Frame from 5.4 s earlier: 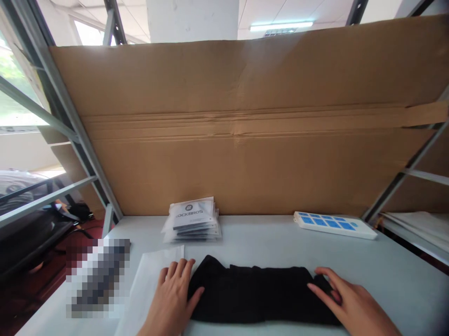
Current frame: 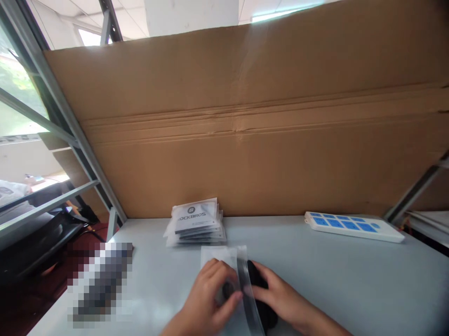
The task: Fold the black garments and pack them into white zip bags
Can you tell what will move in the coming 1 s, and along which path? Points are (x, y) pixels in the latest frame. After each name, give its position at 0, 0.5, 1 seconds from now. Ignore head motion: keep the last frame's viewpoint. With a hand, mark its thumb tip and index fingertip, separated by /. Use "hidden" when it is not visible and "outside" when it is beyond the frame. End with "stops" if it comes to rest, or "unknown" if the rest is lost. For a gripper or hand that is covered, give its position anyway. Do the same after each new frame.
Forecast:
frosted white zip bag: (228, 289) (241, 287) (241, 296)
left hand: (242, 295)/(239, 288) outside/(250, 268) outside/(254, 271)
right hand: (241, 290)/(232, 267) (244, 290)/(228, 270) (244, 306)/(229, 292)

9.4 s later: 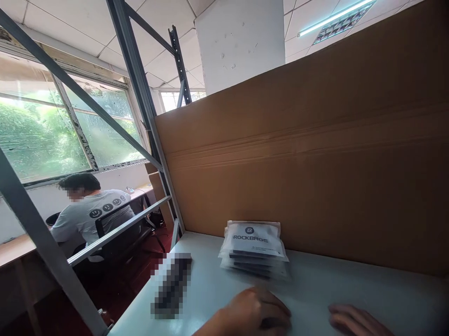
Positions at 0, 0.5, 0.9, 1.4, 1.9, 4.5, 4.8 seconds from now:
frosted white zip bag: (253, 239) (253, 239) (254, 232) (285, 256) outside outside outside
left hand: (288, 335)/outside (253, 275)/(265, 276) (241, 245)/(247, 233) (267, 267)/(282, 258) (310, 335)/(311, 304) (311, 319)/outside (299, 306)/(297, 321)

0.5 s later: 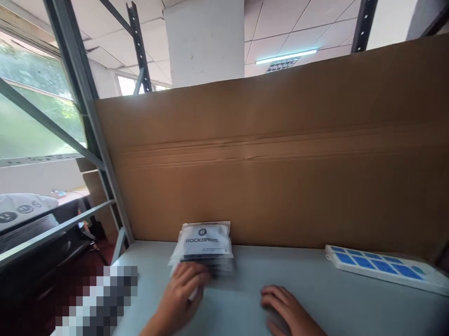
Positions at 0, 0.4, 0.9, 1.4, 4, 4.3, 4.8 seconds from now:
black garment: hidden hidden hidden hidden hidden (293, 316) (313, 274)
frosted white zip bag: (203, 240) (205, 236) (227, 257) outside outside outside outside
left hand: (198, 282)/(209, 280) (190, 252)/(197, 238) (210, 271)/(224, 259) (241, 329)/(245, 298) (243, 312)/(244, 332) (236, 303)/(234, 318) (249, 274)/(254, 281)

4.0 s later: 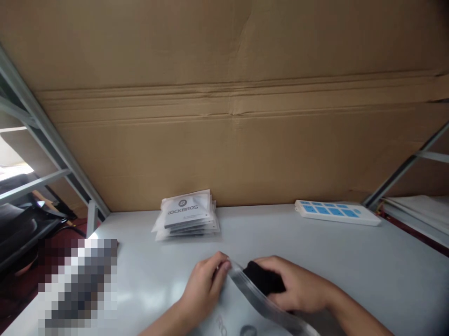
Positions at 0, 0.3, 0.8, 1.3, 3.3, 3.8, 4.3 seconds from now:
black garment: hidden (268, 256) (287, 223) (289, 222) (252, 292) (258, 295) (234, 297)
frosted white zip bag: (246, 313) (243, 306) (262, 272) (252, 227) (267, 223) stops
left hand: (228, 262)/(228, 276) (220, 255)/(218, 267) (232, 230)/(236, 235) (256, 230)/(255, 212) unknown

